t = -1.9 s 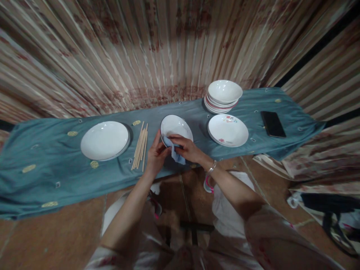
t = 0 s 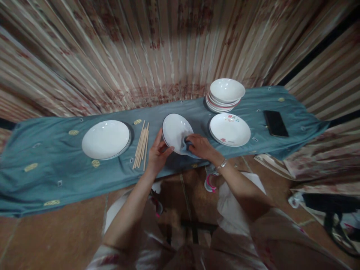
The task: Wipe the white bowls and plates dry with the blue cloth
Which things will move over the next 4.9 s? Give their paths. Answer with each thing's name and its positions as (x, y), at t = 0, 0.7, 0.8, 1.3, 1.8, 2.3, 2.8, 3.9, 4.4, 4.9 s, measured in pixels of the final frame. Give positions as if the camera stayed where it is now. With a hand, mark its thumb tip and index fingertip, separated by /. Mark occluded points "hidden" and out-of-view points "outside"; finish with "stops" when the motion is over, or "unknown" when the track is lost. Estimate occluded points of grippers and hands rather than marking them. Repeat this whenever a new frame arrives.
blue cloth: (186, 146) (185, 159) (184, 158) (176, 146) (170, 133) (180, 123) (190, 130) (190, 138) (189, 148) (177, 156)
right hand: (191, 146)/(184, 143) (180, 154)/(175, 151) (178, 153)/(173, 150) (172, 142)/(165, 138) (171, 133)/(161, 124) (184, 122)/(178, 113) (192, 127)/(190, 123) (195, 138)/(195, 134) (193, 148)/(189, 145) (177, 156)/(172, 150)

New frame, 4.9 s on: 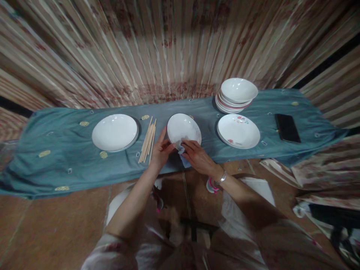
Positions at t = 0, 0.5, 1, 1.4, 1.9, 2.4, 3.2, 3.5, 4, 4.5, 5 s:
blue cloth: (183, 153) (178, 150) (175, 133) (175, 132) (178, 124) (190, 126) (193, 141) (187, 146) (177, 141) (175, 134) (182, 127)
left hand: (178, 144)/(167, 126) (169, 136)/(170, 128) (179, 141)/(176, 129) (186, 149)/(175, 127) (185, 147)/(173, 128) (183, 147)/(171, 130) (179, 145)/(168, 129) (179, 145)/(168, 129) (179, 146)/(168, 130) stops
right hand: (182, 154)/(178, 147) (176, 149)/(171, 140) (174, 133)/(173, 121) (174, 128)/(171, 118) (179, 122)/(175, 114) (192, 124)/(192, 116) (197, 144)/(190, 141) (192, 151)/(182, 145) (181, 147)/(170, 138) (179, 136)/(171, 126) (186, 131)/(179, 122)

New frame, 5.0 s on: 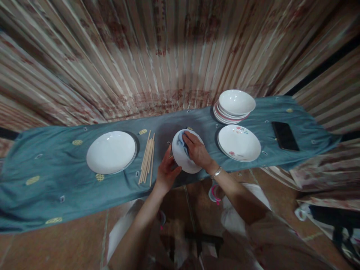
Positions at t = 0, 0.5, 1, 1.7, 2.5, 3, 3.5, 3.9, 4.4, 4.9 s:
blue cloth: (183, 142) (189, 143) (194, 155) (187, 163) (188, 152) (192, 163) (190, 168) (185, 164) (181, 152) (193, 152)
right hand: (187, 145)/(180, 136) (193, 146)/(188, 138) (198, 157)/(193, 153) (190, 163)/(180, 157) (192, 153)/(185, 144) (194, 161)/(194, 162) (189, 165)/(189, 168) (184, 162)/(177, 157) (183, 153)/(177, 143) (195, 153)/(189, 145)

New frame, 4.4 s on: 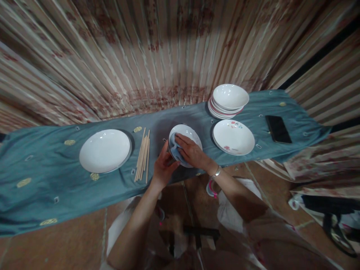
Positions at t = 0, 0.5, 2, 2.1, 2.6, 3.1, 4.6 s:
white shallow bowl: (185, 146) (184, 146) (185, 146) (184, 146) (182, 146) (177, 145) (172, 145)
blue cloth: (176, 149) (188, 149) (191, 159) (190, 160) (197, 142) (192, 135) (182, 132)
left hand: (181, 161)/(168, 141) (181, 160)/(167, 140) (183, 161)/(180, 146) (180, 158)/(182, 152) (179, 154)/(176, 155) (176, 151)/(170, 152) (171, 152)/(167, 149)
right hand: (178, 149)/(172, 139) (191, 149)/(185, 141) (198, 165)/(186, 162) (197, 165)/(185, 162) (194, 148)/(193, 132) (188, 145)/(188, 123) (181, 141)/(178, 123)

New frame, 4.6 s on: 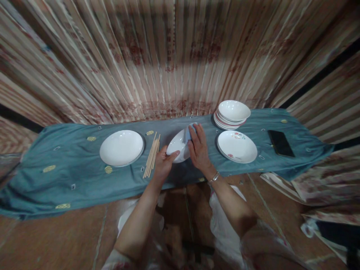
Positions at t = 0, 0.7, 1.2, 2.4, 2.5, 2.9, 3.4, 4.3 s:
blue cloth: (191, 134) (191, 133) (195, 140) (202, 138) (201, 138) (198, 138) (186, 135) (197, 141)
left hand: (181, 151)/(176, 149) (180, 150)/(176, 148) (179, 150)/(175, 147) (185, 158)/(182, 151) (184, 156)/(181, 148) (171, 144)/(172, 142) (173, 145)/(172, 147) (169, 144)/(169, 148)
right hand: (189, 142)/(188, 126) (191, 139)/(191, 125) (197, 136)/(196, 128) (202, 132)/(199, 126) (202, 132)/(199, 126) (199, 136)/(196, 126) (185, 145)/(181, 131) (198, 139)/(197, 129)

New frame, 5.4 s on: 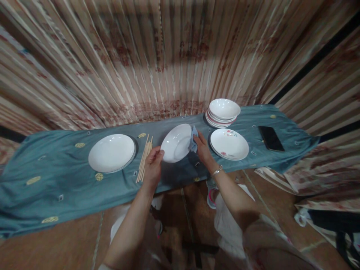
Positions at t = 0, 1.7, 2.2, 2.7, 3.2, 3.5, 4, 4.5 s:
blue cloth: (194, 140) (173, 140) (179, 137) (189, 142) (189, 150) (190, 147) (196, 136) (191, 134)
left hand: (164, 150)/(163, 149) (164, 149)/(164, 152) (162, 148)/(163, 152) (162, 149)/(161, 152) (161, 148)/(160, 152) (161, 149)/(159, 148) (169, 156)/(167, 148) (166, 153)/(165, 148)
right hand: (193, 134)/(190, 129) (174, 148)/(168, 135) (184, 141)/(181, 128) (193, 140)/(190, 131) (193, 145)/(188, 139) (193, 141)/(189, 137) (199, 134)/(195, 127) (195, 135)/(192, 126)

